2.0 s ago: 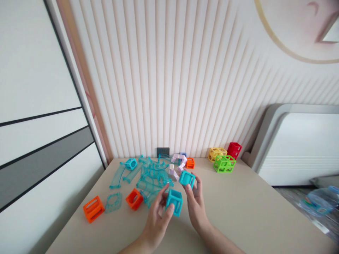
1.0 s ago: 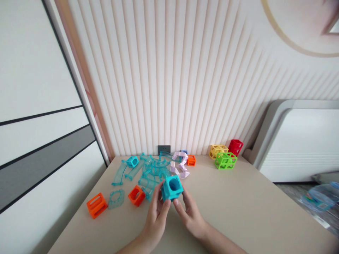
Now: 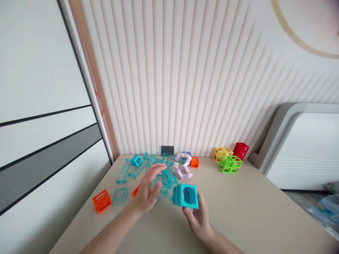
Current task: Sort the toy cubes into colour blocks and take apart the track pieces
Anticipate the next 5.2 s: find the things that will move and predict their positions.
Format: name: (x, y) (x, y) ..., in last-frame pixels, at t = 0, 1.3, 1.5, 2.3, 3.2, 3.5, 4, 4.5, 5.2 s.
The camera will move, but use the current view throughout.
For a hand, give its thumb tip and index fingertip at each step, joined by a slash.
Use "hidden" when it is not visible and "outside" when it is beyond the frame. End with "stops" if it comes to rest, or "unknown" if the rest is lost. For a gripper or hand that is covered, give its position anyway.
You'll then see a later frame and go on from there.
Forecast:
teal cube: (179, 195) hidden hidden (177, 202) (185, 196) (186, 196) (182, 194) (182, 197) (181, 193)
teal cube: (189, 196) (174, 205) (174, 205) (175, 194) (182, 184) (183, 184) (186, 183) (186, 187) (187, 186)
teal cube: (137, 161) (142, 157) (142, 157) (166, 143) (177, 170) (181, 168) (188, 167) (191, 171) (194, 173)
left hand: (160, 178)/(165, 167) (142, 158)/(139, 153) (142, 156)/(139, 153) (168, 151)/(162, 137) (179, 177)/(186, 160) (181, 176)/(191, 164) (186, 179)/(185, 158) (188, 181)/(191, 172) (189, 180)/(186, 177)
right hand: (184, 209)/(189, 186) (178, 220)/(179, 194) (177, 219)/(179, 194) (179, 209)/(182, 189) (185, 193)/(186, 181) (186, 191)/(186, 180) (188, 189)/(184, 176) (194, 181)/(187, 174) (195, 183)/(186, 176)

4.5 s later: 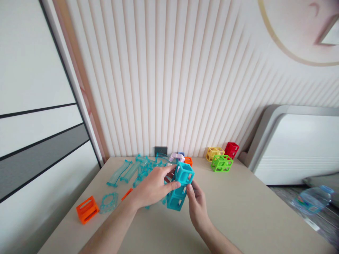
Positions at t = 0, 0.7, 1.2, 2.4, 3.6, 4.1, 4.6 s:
teal cube: (175, 201) (173, 197) (173, 202) (178, 209) (247, 178) (240, 168) (239, 169)
teal cube: (180, 190) (180, 188) (181, 194) (185, 195) (253, 173) (243, 164) (242, 164)
teal cube: (184, 174) (187, 175) (191, 183) (194, 179) (259, 168) (247, 159) (245, 158)
left hand: (181, 184)/(184, 174) (182, 183)/(179, 179) (188, 196)/(187, 178) (187, 204)/(187, 185) unknown
right hand: (187, 183)/(181, 176) (188, 185)/(180, 178) (192, 193)/(183, 187) (193, 191)/(184, 192) (244, 172)/(248, 174) (238, 163)/(242, 164) (243, 169)/(255, 166)

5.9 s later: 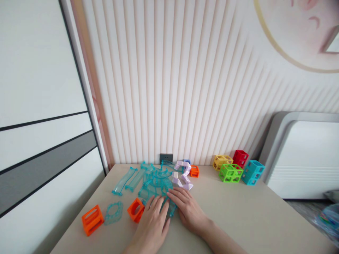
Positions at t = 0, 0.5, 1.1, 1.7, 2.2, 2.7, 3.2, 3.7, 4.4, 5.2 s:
orange cube: (136, 210) (136, 210) (136, 210) (136, 210) (136, 210) (136, 210) (146, 207) (147, 205) (144, 203) (143, 205)
orange cube: (194, 171) (194, 171) (194, 171) (199, 176) (200, 177) (201, 177) (200, 179) (199, 181) (197, 183) (197, 183)
left hand: (164, 214)/(169, 202) (164, 214)/(170, 202) (162, 214)/(170, 200) (163, 214)/(170, 201) (164, 214)/(170, 200) (144, 192)/(142, 188) (149, 205)/(149, 199) (148, 200)/(152, 189) (147, 196)/(145, 199) (145, 190)/(147, 193)
right hand: (182, 206)/(166, 194) (184, 201)/(172, 194) (197, 181)/(192, 170) (198, 178)/(195, 173) (200, 180)/(195, 172) (203, 182)/(195, 171) (202, 182)/(195, 171) (202, 183)/(196, 173) (200, 185)/(193, 172) (200, 185)/(192, 173)

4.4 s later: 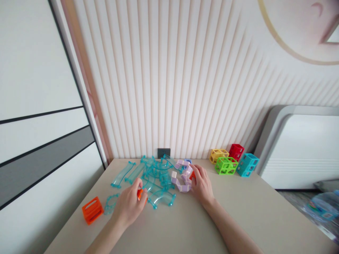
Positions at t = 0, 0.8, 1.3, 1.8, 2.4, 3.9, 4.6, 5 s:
orange cube: (141, 194) (140, 196) (145, 194) (151, 194) (154, 201) (156, 199) (162, 200) (161, 197)
orange cube: (193, 176) (193, 176) (193, 175) (173, 195) (175, 192) (182, 189) (176, 193) (174, 192)
left hand: (144, 188)/(142, 191) (142, 183)/(144, 186) (146, 181)/(150, 183) (153, 189)/(154, 188) (157, 195)/(158, 196) (157, 196)/(159, 193) (163, 207)/(161, 191) (161, 203)/(159, 189)
right hand: (196, 177)/(189, 166) (196, 178)/(188, 166) (193, 176)/(186, 168) (172, 197)/(162, 192) (171, 193)/(162, 185) (184, 189)/(181, 178) (177, 193)/(176, 178) (175, 196)/(176, 178)

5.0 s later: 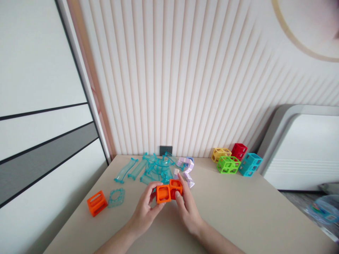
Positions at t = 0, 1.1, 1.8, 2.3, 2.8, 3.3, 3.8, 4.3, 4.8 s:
orange cube: (163, 193) (156, 187) (159, 192) (158, 193) (159, 193) (159, 193) (158, 191) stops
orange cube: (176, 189) (171, 190) (173, 194) (172, 197) (173, 197) (172, 196) (171, 194) (175, 190) (175, 192)
left hand: (164, 199)/(161, 185) (158, 191)/(154, 180) (161, 201)/(160, 183) (163, 199)/(162, 184) (164, 200)/(161, 185) (164, 200)/(161, 185) (163, 198)/(159, 183) (161, 195)/(157, 181) (163, 197)/(160, 182)
right hand: (177, 192)/(178, 175) (173, 200)/(174, 184) (170, 202)/(173, 182) (173, 200)/(170, 188) (174, 199)/(171, 189) (174, 198)/(170, 191) (170, 204)/(171, 187) (175, 197)/(176, 182) (174, 200)/(173, 185)

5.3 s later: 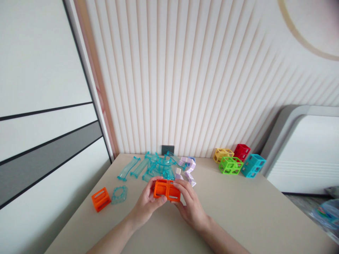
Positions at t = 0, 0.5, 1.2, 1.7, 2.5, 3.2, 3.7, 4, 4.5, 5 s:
orange cube: (161, 188) (161, 189) (161, 189) (166, 196) (171, 189) (171, 189) (179, 183) (180, 189) (180, 193) (174, 188)
orange cube: (174, 192) (174, 192) (174, 194) (179, 204) (182, 198) (183, 197) (190, 192) (193, 196) (193, 199) (184, 198)
orange cube: (101, 199) (101, 199) (101, 199) (101, 199) (101, 199) (122, 183) (158, 180) (164, 186) (167, 189) (162, 183)
left hand: (165, 196)/(162, 180) (165, 198)/(162, 180) (166, 199)/(163, 180) (170, 209)/(167, 183) (103, 201)/(105, 188) (125, 186)/(122, 173) (159, 184)/(154, 173) (163, 190)/(162, 176) (165, 194)/(164, 176) (168, 192)/(165, 176)
right hand: (174, 199)/(172, 185) (173, 200)/(172, 187) (170, 203)/(172, 186) (170, 207)/(170, 190) (175, 199)/(176, 185) (175, 198)/(177, 185) (182, 193)/(183, 179) (184, 199)/(183, 183) (184, 203)/(183, 187) (178, 197)/(178, 184)

